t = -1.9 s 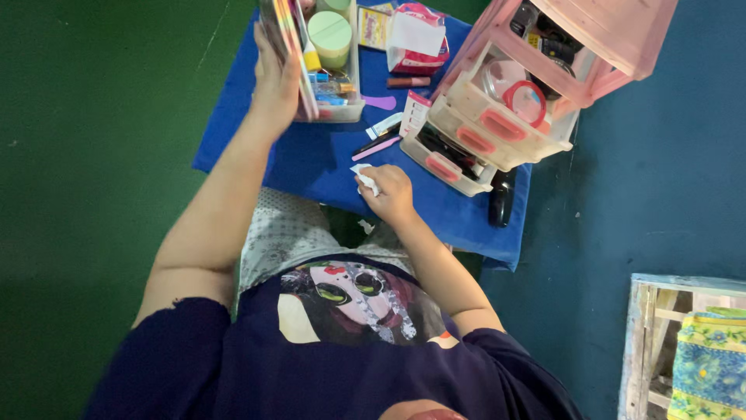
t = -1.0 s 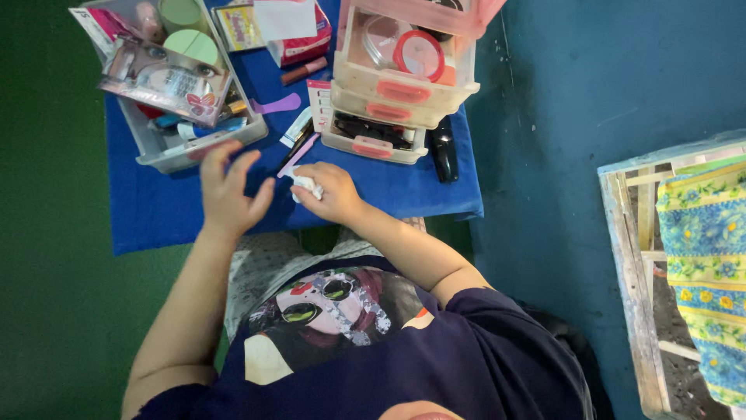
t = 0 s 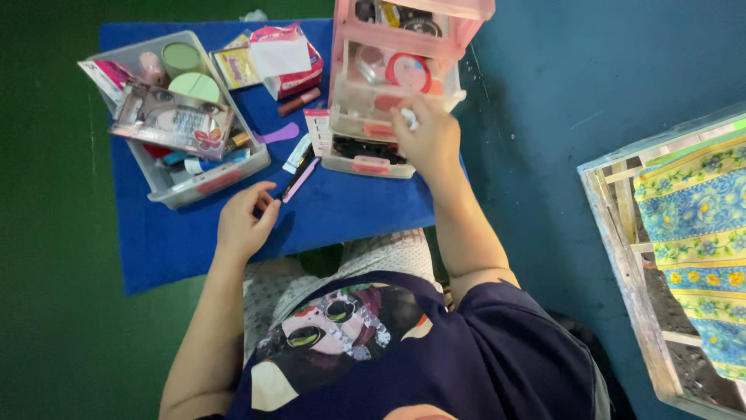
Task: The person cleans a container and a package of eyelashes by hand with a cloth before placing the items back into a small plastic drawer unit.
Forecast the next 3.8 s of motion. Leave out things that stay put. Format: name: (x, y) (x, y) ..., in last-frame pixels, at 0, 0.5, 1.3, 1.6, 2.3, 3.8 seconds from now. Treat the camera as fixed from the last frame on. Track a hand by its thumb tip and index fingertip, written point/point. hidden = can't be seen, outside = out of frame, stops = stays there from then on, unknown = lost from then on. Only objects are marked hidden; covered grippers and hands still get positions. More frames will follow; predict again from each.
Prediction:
white cleaning cloth: (409, 118) (419, 101) (421, 124) (421, 101) (390, 159) (386, 172)
clear drawer with red-rimmed compact: (396, 79) (393, 44) (392, 63) stops
clear drawer with pink notepad and jar: (373, 126) (373, 126) (379, 106) (378, 98) (378, 91) (378, 116)
right hand: (395, 111)/(401, 109) (405, 97)/(407, 67) (404, 119)/(409, 114) (405, 96)/(424, 95) (376, 163)/(380, 152) (366, 163)/(360, 154)

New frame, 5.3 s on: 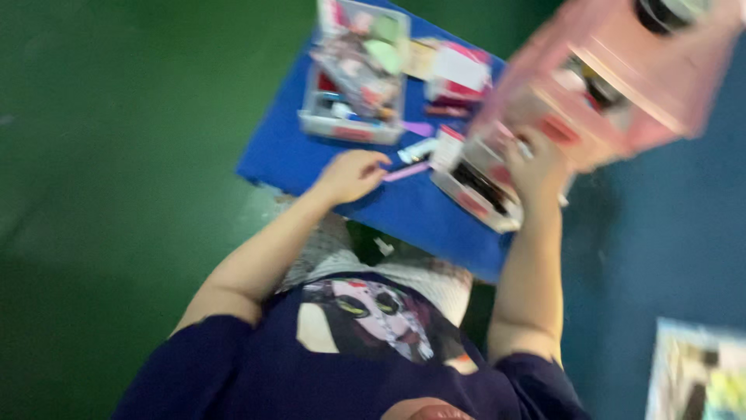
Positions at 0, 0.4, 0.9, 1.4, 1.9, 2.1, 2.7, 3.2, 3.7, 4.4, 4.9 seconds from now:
white cleaning cloth: (525, 148) (538, 158) hidden hidden hidden hidden hidden hidden hidden hidden hidden
clear drawer with pink notepad and jar: (504, 157) (504, 157) (514, 157) (518, 161) (518, 161) (518, 161) (518, 161) (518, 161) (518, 161) (523, 158) (525, 163)
small peach makeup case: (548, 162) (548, 162) (548, 162) (556, 163) (543, 166) (537, 165) (536, 154) (536, 164) (537, 169) (536, 175) (543, 188)
right hand: (509, 140)/(516, 132) (530, 154)/(528, 141) (522, 180)/(527, 182) (558, 173)/(558, 168) (547, 183)/(551, 162) (541, 183)/(544, 168) (539, 176)/(542, 157) (547, 170)/(539, 164) (545, 151)/(550, 135) (560, 173)/(567, 137) (558, 165)/(563, 145)

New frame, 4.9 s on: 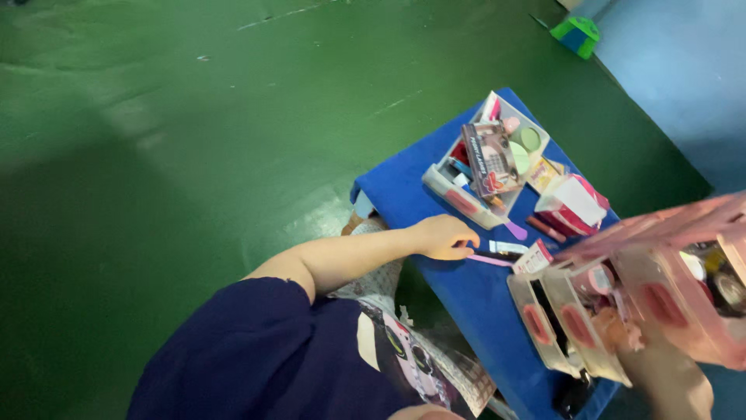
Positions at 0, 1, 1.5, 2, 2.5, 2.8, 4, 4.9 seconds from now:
white cleaning cloth: hidden (580, 357) (562, 366) (552, 375) (568, 368) (578, 363) (574, 348) (483, 350)
clear drawer with pink notepad and jar: (594, 313) (605, 315) (587, 313) (581, 316) (574, 317) stops
small peach makeup case: (613, 328) (613, 328) (613, 328) (613, 328) (613, 328) (602, 342) (600, 338) (505, 345)
left hand: (468, 255)/(471, 247) (453, 255)/(461, 247) (452, 254)/(459, 247) (450, 254)/(459, 246) (451, 251)/(458, 244) (453, 254)/(459, 247) (456, 255)/(461, 248) (453, 296)/(476, 274)
right hand: (622, 335)/(633, 319) (573, 340)/(587, 330) (561, 346)/(565, 346) (547, 353)/(550, 351) (589, 357)/(594, 352) (555, 343)/(572, 341) (559, 325)/(587, 341) (468, 355)/(474, 319)

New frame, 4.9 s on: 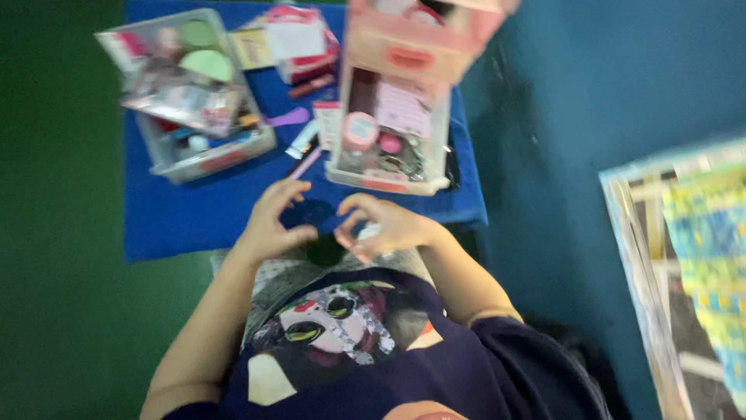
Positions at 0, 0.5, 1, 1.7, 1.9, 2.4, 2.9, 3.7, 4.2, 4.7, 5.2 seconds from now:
white cleaning cloth: (368, 232) (434, 211) (446, 191) (461, 167) (462, 173) (425, 218) (412, 222) (476, 184) hidden hidden hidden
small peach makeup case: (352, 241) (315, 223) (286, 198) (289, 196) (290, 192) (284, 192) (281, 196) (276, 192) (256, 181) (252, 185) (256, 198)
black remote control: (452, 166) (452, 166) (442, 141) (491, 152) (499, 154) (449, 190) (435, 194) (505, 163) (467, 129) hidden hidden
left hand: (311, 222)/(306, 186) (316, 248)/(314, 229) (284, 206)/(278, 196) (289, 204)/(282, 195) (290, 199)/(282, 190) (292, 193)/(283, 183) (295, 194)/(288, 185) (291, 191)/(286, 182) (261, 174)/(268, 168) (260, 174)/(267, 168) (285, 165)/(296, 157)
right hand: (360, 255)/(343, 217) (414, 207)/(411, 207) (423, 162)/(452, 133) (492, 151)/(481, 130) (496, 155)/(486, 133) (459, 189)/(431, 168) (446, 189)/(417, 171) (522, 165)/(497, 138) (460, 139)/(471, 131) (459, 113)/(464, 126) (467, 135)/(486, 111)

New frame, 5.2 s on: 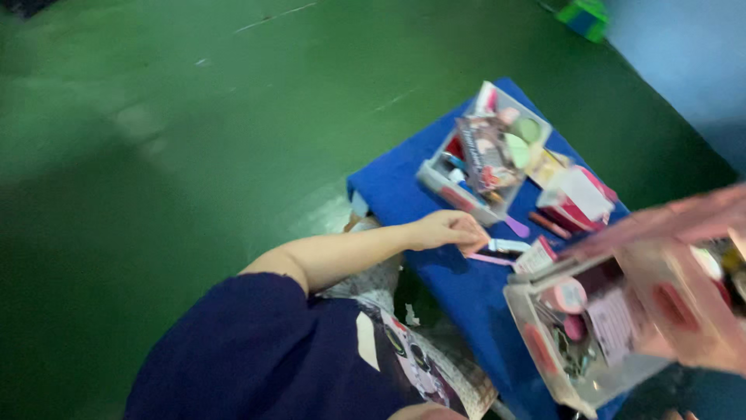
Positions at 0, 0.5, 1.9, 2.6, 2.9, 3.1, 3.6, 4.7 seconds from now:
white cleaning cloth: hidden (527, 381) (462, 222) (467, 213) (462, 209) (459, 210) (459, 211) (473, 230)
small peach makeup case: (470, 238) (468, 236) (488, 215) hidden hidden hidden (455, 200) (459, 238)
left hand: (475, 237)/(482, 241) (474, 241)/(481, 238) (466, 233)/(479, 225) (456, 207)/(473, 208) (452, 209)/(468, 204) (452, 214)/(464, 199) (450, 211)/(461, 194) (454, 252)/(472, 223)
right hand: (606, 374)/(642, 379) (510, 382)/(517, 339) (457, 239)/(472, 216) (461, 231)/(476, 206) (448, 233)/(470, 205) (446, 232)/(469, 204) (443, 235)/(465, 205) (465, 248)/(472, 227)

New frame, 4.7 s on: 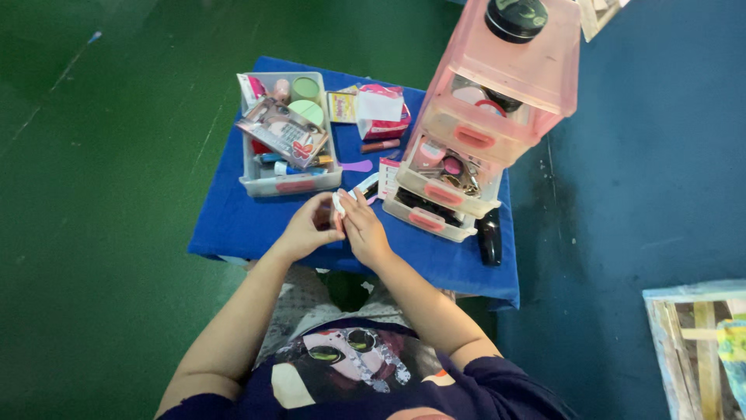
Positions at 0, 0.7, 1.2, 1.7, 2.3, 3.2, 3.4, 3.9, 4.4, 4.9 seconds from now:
white cleaning cloth: (339, 203) (333, 219) (357, 210) (335, 207) (350, 212) (333, 213) (327, 214) (327, 223) (334, 219) (337, 223)
small peach makeup case: (336, 217) (327, 204) (326, 206) (322, 205) (336, 220) (325, 215) (319, 213) (320, 215) (325, 220) (327, 221)
left hand: (340, 232)/(336, 196) (333, 220)/(327, 189) (337, 226)/(322, 189) (327, 223)/(316, 187) (347, 239)/(339, 191) (334, 232)/(334, 198) (329, 227)/(329, 197) (325, 228)/(328, 196) (337, 241)/(340, 204) (330, 235)/(336, 203)
right hand: (346, 220)/(336, 202) (336, 229)/(328, 203) (352, 213)/(357, 207) (341, 220)/(337, 207) (355, 221)/(356, 213) (340, 228)/(331, 209) (342, 227)/(334, 208) (342, 233)/(325, 212) (345, 228)/(343, 217) (343, 235)/(344, 223)

